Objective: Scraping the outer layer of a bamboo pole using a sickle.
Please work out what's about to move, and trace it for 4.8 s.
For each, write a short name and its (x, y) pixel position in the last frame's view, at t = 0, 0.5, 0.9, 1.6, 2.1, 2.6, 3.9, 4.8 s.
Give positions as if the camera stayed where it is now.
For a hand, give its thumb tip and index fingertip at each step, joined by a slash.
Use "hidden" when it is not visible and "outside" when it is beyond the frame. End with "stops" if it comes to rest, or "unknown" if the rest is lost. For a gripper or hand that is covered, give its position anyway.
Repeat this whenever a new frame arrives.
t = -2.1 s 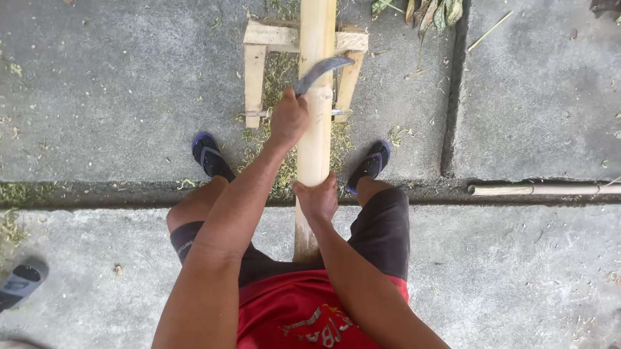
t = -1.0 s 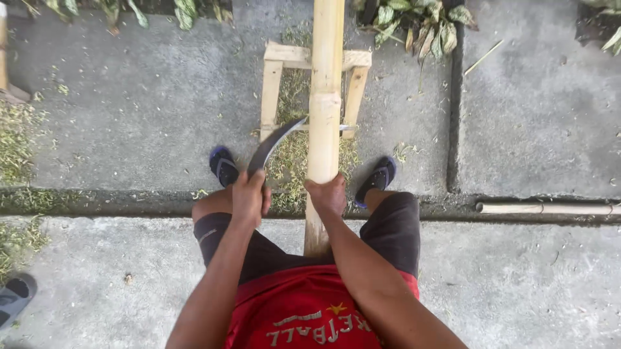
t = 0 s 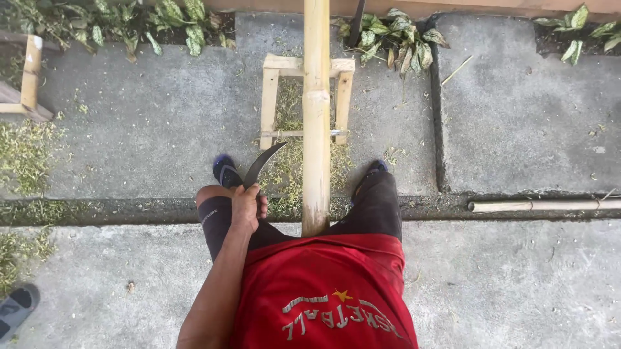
curved steel sickle: (259, 165) (279, 163) (282, 132) (316, 83) (323, 94) (318, 72) (329, 107) (322, 88)
left hand: (258, 182)/(257, 185) (279, 182)/(279, 183) (284, 151)/(284, 153) (307, 95)/(301, 100) (310, 88)/(306, 93) (306, 79)/(301, 83) (316, 97)/(311, 104) (310, 95)/(305, 97)
right hand: (408, 305)/(407, 304) (416, 180)/(425, 179) (303, 174)/(333, 162) stops

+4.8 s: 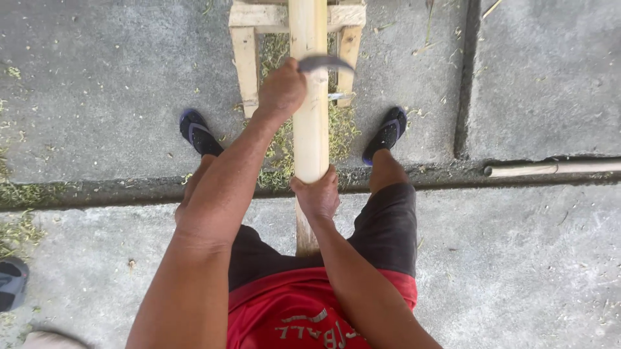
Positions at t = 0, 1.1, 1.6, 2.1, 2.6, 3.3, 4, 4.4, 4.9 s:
curved steel sickle: (318, 62) (319, 72) (320, 88) (323, 120) (322, 120) (317, 73) (317, 82) (313, 62) (312, 63)
thick pale bamboo pole: (310, 116) (312, 115) (314, 114) (315, 111) (314, 127) (314, 118) (319, 127) stops
left hand: (301, 75)/(295, 74) (302, 84)/(297, 82) (291, 102)/(290, 98) (297, 108)/(289, 109) (292, 95)/(284, 99) (307, 95)/(301, 94) (311, 98)/(305, 99) (307, 98)/(300, 98) (306, 98)/(300, 98)

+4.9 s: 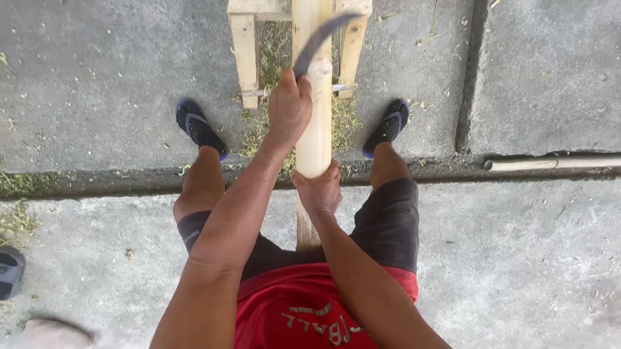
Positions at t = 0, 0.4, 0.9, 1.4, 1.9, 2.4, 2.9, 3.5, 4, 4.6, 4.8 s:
curved steel sickle: (311, 47) (316, 66) (318, 51) (315, 44) (309, 24) (312, 58) (322, 70) (318, 51) (292, 35) (325, 68) (314, 67)
left hand: (305, 86)/(299, 86) (308, 82)/(300, 82) (307, 62)/(298, 60) (299, 62)/(292, 61) (297, 54)/(289, 53) (298, 62)/(289, 58) (297, 71)/(291, 69) (306, 72)/(296, 70) (295, 64)/(289, 63) (302, 72)/(294, 67) (299, 67)/(291, 60)

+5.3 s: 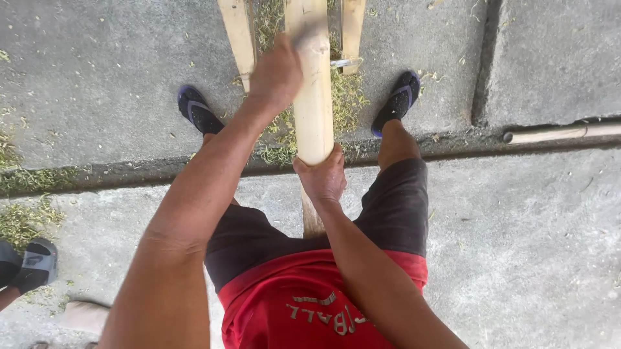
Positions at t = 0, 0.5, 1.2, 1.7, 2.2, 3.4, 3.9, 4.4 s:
curved steel sickle: (306, 34) (319, 41) (322, 44) (293, 17) (313, 26) (320, 43) (298, 26) (298, 16)
left hand: (293, 47)/(287, 47) (300, 57)/(294, 55) (303, 59)/(296, 58) (299, 34)/(287, 25) (305, 58)/(296, 56) (301, 57)/(292, 56) (300, 50)/(291, 47) (299, 35)/(287, 31)

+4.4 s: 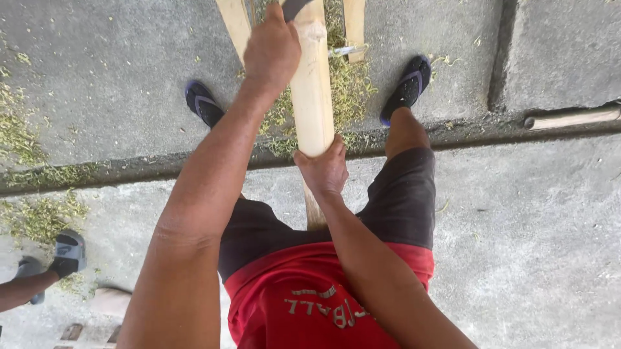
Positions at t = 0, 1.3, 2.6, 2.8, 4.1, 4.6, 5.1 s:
curved steel sickle: (293, 8) (307, 24) (259, 142) (258, 138) (272, 148) (271, 154) (245, 136)
thick pale bamboo pole: (311, 89) (308, 88) (245, 120) (244, 97) (297, 128) (306, 169) (308, 187)
left hand: (294, 28)/(282, 24) (294, 51)/(287, 50) (262, 161)/(263, 168) (263, 158)/(263, 164) (277, 169)/(275, 171) (277, 172)/(275, 174) (262, 161)/(260, 164)
right hand: (298, 158)/(339, 137) (296, 157)/(340, 136) (304, 127)/(344, 89) (298, 70)/(337, 30) (326, 169)/(352, 147) (322, 188)/(342, 150) (335, 158)/(356, 137)

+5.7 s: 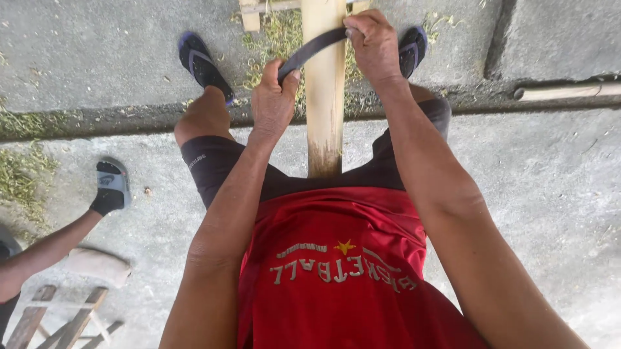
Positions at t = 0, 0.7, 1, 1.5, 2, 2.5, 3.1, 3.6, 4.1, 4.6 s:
curved steel sickle: (308, 51) (308, 65) (309, 73) (311, 98) (312, 132) (305, 43) (310, 104) (304, 74) (307, 99) (302, 65)
left hand: (295, 73)/(286, 67) (291, 87)/(281, 88) (293, 96)/(282, 96) (295, 118)/(284, 118) (297, 147)/(286, 145) (290, 60)/(280, 67) (291, 115)/(280, 122) (286, 88)/(277, 93) (289, 113)/(279, 117) (284, 84)/(274, 88)
right hand: (350, 28)/(346, 21) (349, 48)/(350, 46) (349, 61)/(350, 59) (349, 87)/(349, 85) (348, 123)/(351, 123) (345, 29)/(347, 30) (352, 95)/(352, 96) (345, 63)/(347, 64) (345, 94)/(347, 94) (346, 56)/(345, 59)

